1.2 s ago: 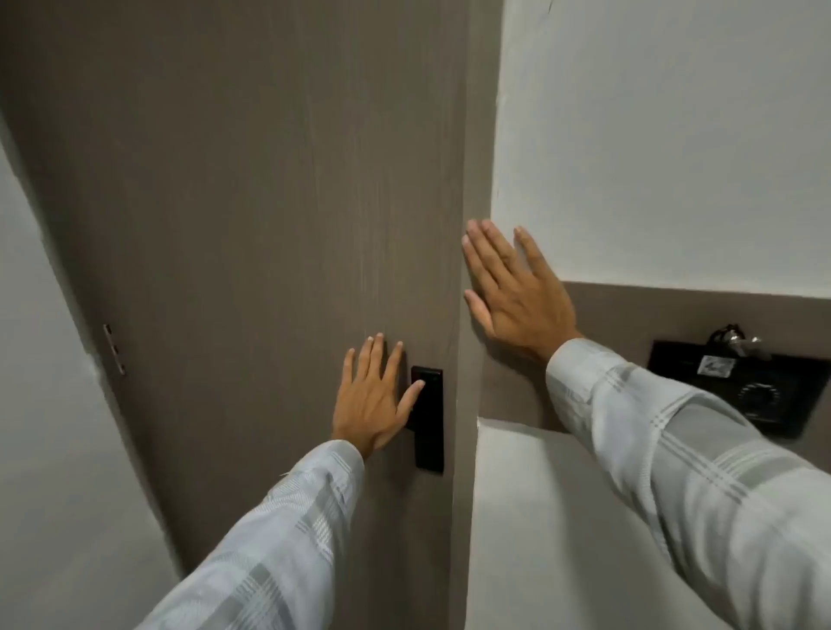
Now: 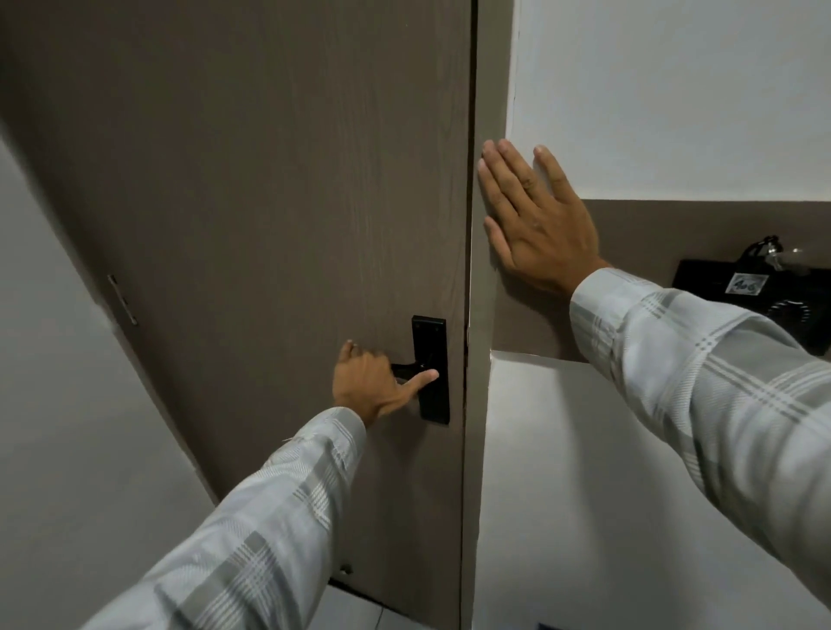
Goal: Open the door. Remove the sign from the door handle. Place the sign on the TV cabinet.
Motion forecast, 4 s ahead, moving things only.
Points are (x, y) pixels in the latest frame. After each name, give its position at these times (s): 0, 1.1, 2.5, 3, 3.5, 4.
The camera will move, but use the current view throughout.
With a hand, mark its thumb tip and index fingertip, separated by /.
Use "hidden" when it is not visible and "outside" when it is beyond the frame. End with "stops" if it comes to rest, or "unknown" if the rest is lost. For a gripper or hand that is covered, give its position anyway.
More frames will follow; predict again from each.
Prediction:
brown wooden door with black lever handle: (286, 247) (276, 298) (232, 370) (283, 455) hidden hidden
white do-not-disturb sign: hidden (387, 466) (361, 429) (708, 611) outside outside
left hand: (434, 378)/(370, 389) (366, 454)/(307, 389) (359, 561)/(288, 501) (669, 624)/outside outside outside
right hand: (486, 216)/(486, 154) (428, 528)/(420, 472) (402, 451)/(396, 448) outside outside outside

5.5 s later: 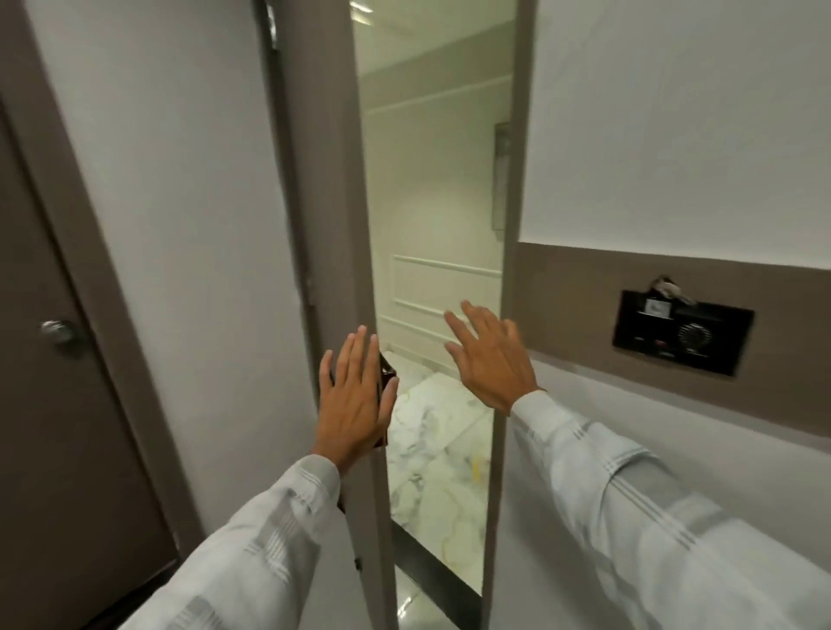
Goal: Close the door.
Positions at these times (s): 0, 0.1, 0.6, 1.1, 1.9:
brown wooden door with black lever handle: (343, 299) (338, 296) (353, 276) (390, 262) (406, 252)
left hand: (393, 380)/(374, 343) (365, 377)/(342, 343) (369, 384)/(371, 333) (459, 367)/(444, 323) (465, 350)/(459, 322)
right hand: (451, 344)/(450, 313) (408, 328)/(404, 297) (371, 301)/(368, 278) (452, 285)/(446, 259) (482, 264)/(482, 238)

